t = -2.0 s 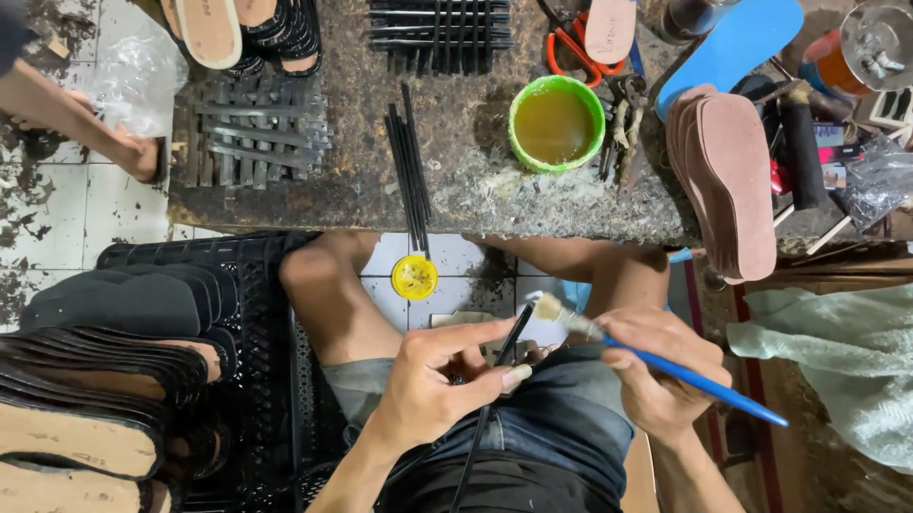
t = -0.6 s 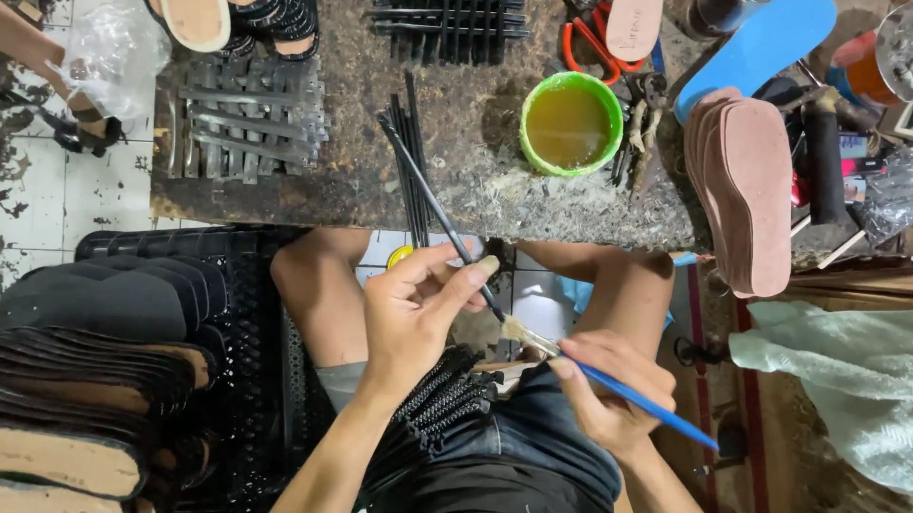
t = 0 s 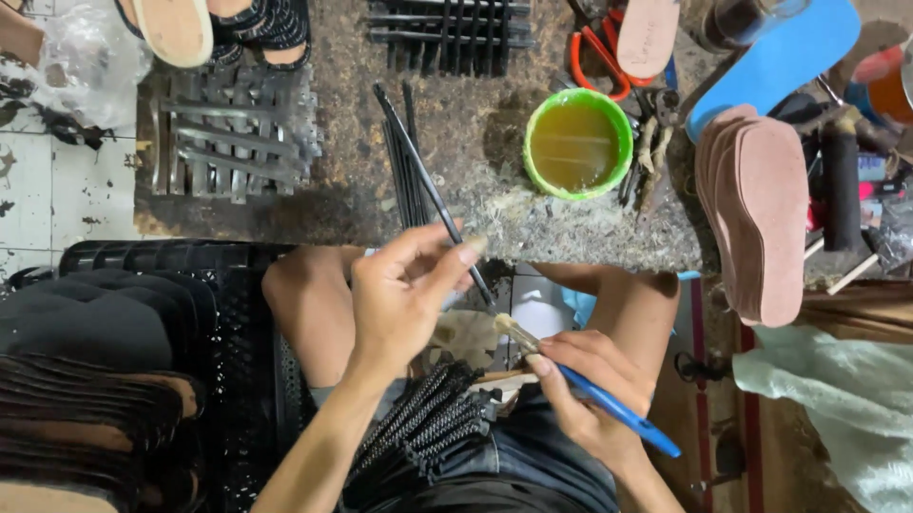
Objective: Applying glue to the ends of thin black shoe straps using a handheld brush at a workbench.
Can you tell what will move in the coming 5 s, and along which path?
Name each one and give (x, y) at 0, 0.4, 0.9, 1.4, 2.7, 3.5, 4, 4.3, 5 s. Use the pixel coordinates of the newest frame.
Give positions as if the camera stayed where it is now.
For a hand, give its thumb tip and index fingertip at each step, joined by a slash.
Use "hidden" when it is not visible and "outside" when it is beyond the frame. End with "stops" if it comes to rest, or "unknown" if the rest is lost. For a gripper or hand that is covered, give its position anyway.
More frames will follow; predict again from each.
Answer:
blue-handled glue brush: (588, 386) (585, 334) (581, 321) (598, 339) (571, 430) (679, 462) (675, 428) (571, 413) (628, 462)
thin black shoe strap: (434, 195) (423, 28) (435, 4) hidden hidden hidden hidden hidden hidden
thin black shoe strap: hidden hidden hidden hidden (476, 374) (484, 481) (476, 439) (481, 329) (451, 268)
left hand: (476, 253)/(462, 234) (436, 54)/(425, 54) (444, 7)/(433, 19) (443, 171)/(400, 183) (481, 384)/(484, 356) (517, 457)/(520, 391) (503, 417)/(507, 361) (496, 328)/(490, 299) (492, 325)/(476, 307)
right hand: (536, 357)/(539, 352) (535, 319)/(541, 306) (534, 309)/(541, 297) (551, 325)/(557, 315) (517, 473)/(562, 382) (613, 435)/(629, 410) (631, 396)/(639, 370) (511, 432)/(567, 370) (573, 426)/(578, 411)

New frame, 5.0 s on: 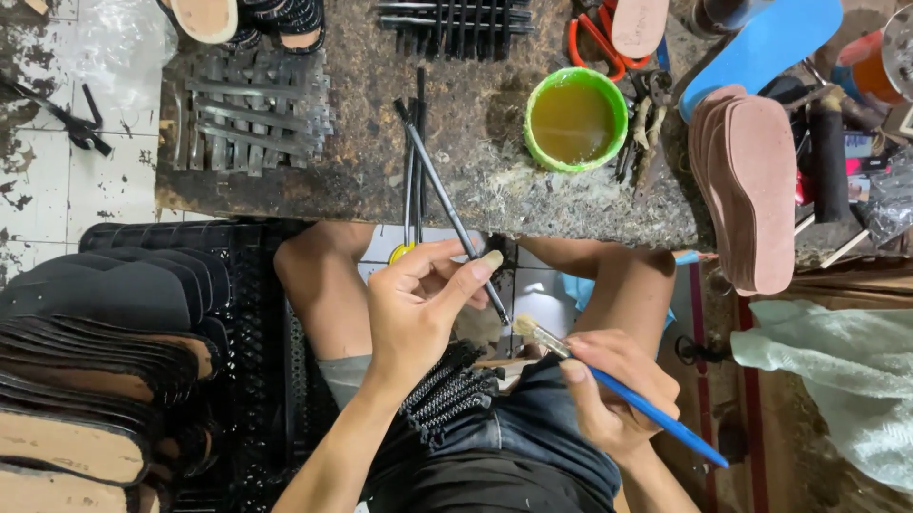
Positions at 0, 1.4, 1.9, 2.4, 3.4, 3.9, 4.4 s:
blue-handled glue brush: (621, 390) (568, 277) (580, 292) (585, 336) (567, 381) (644, 368) (651, 363)
thin black shoe strap: (452, 214) outside hidden hidden hidden hidden hidden
thin black shoe strap: hidden hidden hidden (400, 172) (478, 330) (484, 396) (478, 403)
left hand: (491, 265)/(476, 253) outside/(419, 1) (443, 98)/(406, 114) (406, 157)/(396, 176) (493, 331)/(494, 312) (504, 371)/(508, 332) (493, 374)/(514, 325)
right hand: (569, 360)/(573, 349) (522, 268)/(528, 259) (536, 283)/(539, 271) (540, 320)/(541, 312) (520, 395)/(558, 342) (589, 357)/(599, 331) (595, 343)/(603, 323)

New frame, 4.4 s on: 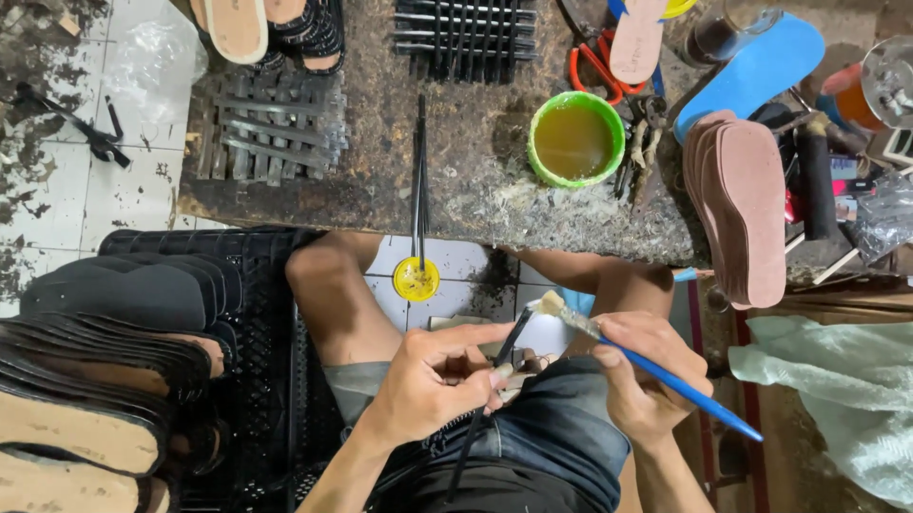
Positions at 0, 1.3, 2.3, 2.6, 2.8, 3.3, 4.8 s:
blue-handled glue brush: (651, 366) (609, 391) (592, 325) (575, 302) (571, 292) (576, 304) (636, 372)
thin black shoe strap: (485, 402) (463, 230) (423, 101) (422, 38) (431, 20) hidden hidden
left hand: (500, 375)/(520, 329) (500, 290)/(491, 273) (445, 136)/(429, 124) (429, 36)/(424, 46) (439, 24)/(431, 30) (449, 131)/(417, 142) (508, 338)/(504, 332)
right hand: (597, 346)/(605, 328) (552, 376)/(568, 358) (547, 305)/(550, 300) (532, 287)/(536, 280) (527, 280)/(531, 271) (533, 293)/(537, 286) (597, 359)/(606, 330)

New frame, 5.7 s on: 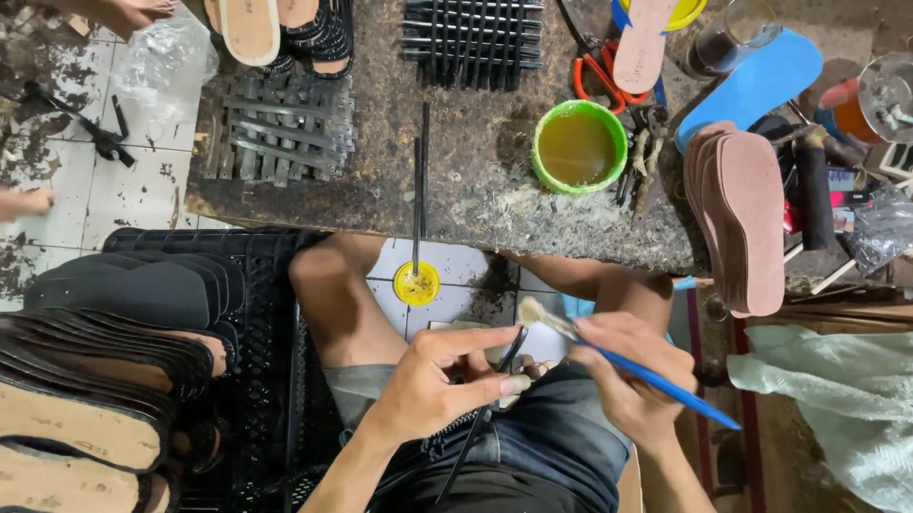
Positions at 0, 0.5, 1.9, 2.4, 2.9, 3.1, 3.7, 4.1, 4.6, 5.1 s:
blue-handled glue brush: (629, 365) (557, 358) (585, 378) (597, 335) (595, 313) (594, 312) (589, 308) (583, 301) (585, 306) (574, 333)
thin black shoe strap: (482, 413) (478, 289) (443, 226) (437, 114) (474, 40) (473, 50) outside outside hidden hidden
left hand: (515, 386)/(519, 334) (493, 294)/(494, 275) (487, 276)/(481, 257) (473, 128)/(455, 126) (491, 34)/(489, 46) (488, 44)/(488, 53) outside outside outside (433, 206)/(409, 205)
right hand: (573, 353)/(583, 328) (505, 379)/(550, 316) (533, 355)/(540, 346) (550, 317)/(553, 314) (551, 298)/(554, 293) (550, 298)/(552, 293) (546, 295)/(549, 292) (544, 290)/(544, 286) (544, 293)/(545, 291) (532, 320)/(533, 315)

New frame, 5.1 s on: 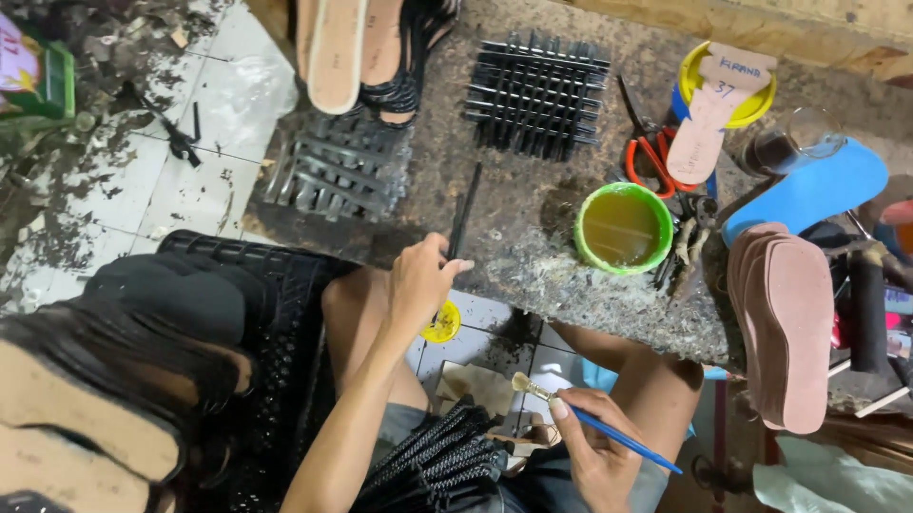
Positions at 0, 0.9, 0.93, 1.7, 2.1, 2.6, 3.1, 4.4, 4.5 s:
blue-handled glue brush: (596, 425) (591, 456) (588, 457) (576, 437) (592, 437) (665, 447) (674, 267) (659, 439) (677, 450)
thin black shoe strap: (466, 214) (462, 229) (460, 230) (465, 263) (517, 354) (507, 390) (496, 411) (483, 473) (484, 468)
left hand: (472, 263)/(448, 256) (469, 257)/(453, 243) (467, 257)/(454, 243) (495, 301)/(487, 309) (522, 369)/(531, 354) (516, 378)/(517, 363) (512, 385)/(511, 366) (517, 441)/(532, 401) (516, 438)/(533, 394)
right hand: (555, 401)/(556, 396) (551, 431)/(553, 419) (550, 431)/(552, 418) (542, 427)/(568, 384) (538, 443)/(591, 390) (627, 415)/(637, 398) (648, 248)/(655, 246) (600, 412)/(610, 399) (622, 424)/(630, 408)

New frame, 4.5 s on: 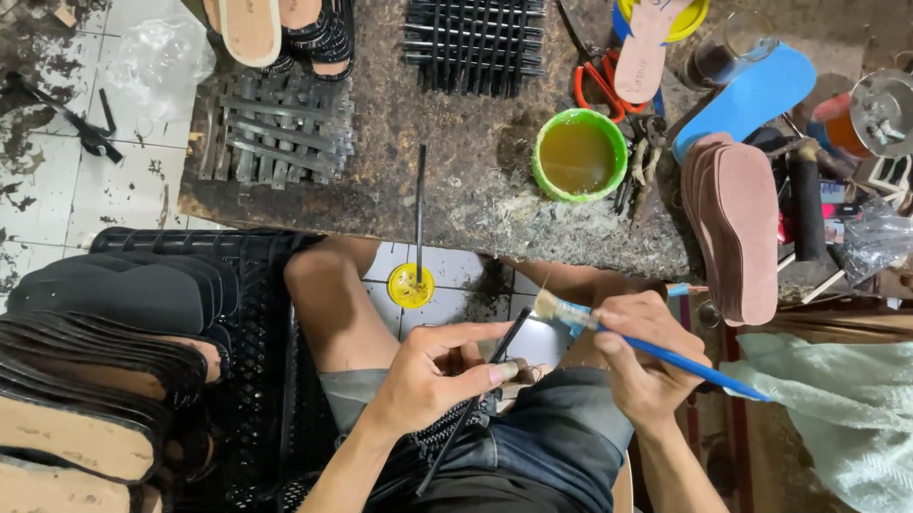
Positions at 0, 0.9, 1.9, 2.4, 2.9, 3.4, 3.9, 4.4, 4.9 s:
blue-handled glue brush: (651, 349) (624, 367) (596, 354) (590, 301) (580, 285) (588, 292) (591, 300) (588, 333) (577, 357)
thin black shoe strap: (472, 402) (451, 253) (452, 209) (486, 102) (477, 5) (483, 1) hidden hidden hidden
left hand: (500, 371)/(510, 328) (488, 287)/(487, 282) (487, 249)/(475, 247) (503, 119)/(493, 123) (501, 10)/(495, 19) outside/(478, 4) outside/(484, 8) (427, 205)/(398, 196) (412, 211)/(406, 191)
right hand: (598, 335)/(603, 320) (575, 352)/(585, 328) (545, 331)/(551, 322) (547, 285)/(548, 281) (542, 274)/(544, 270) (549, 281)/(551, 278) (550, 291)/(551, 285) (548, 319)/(546, 308) (537, 342)/(535, 332)

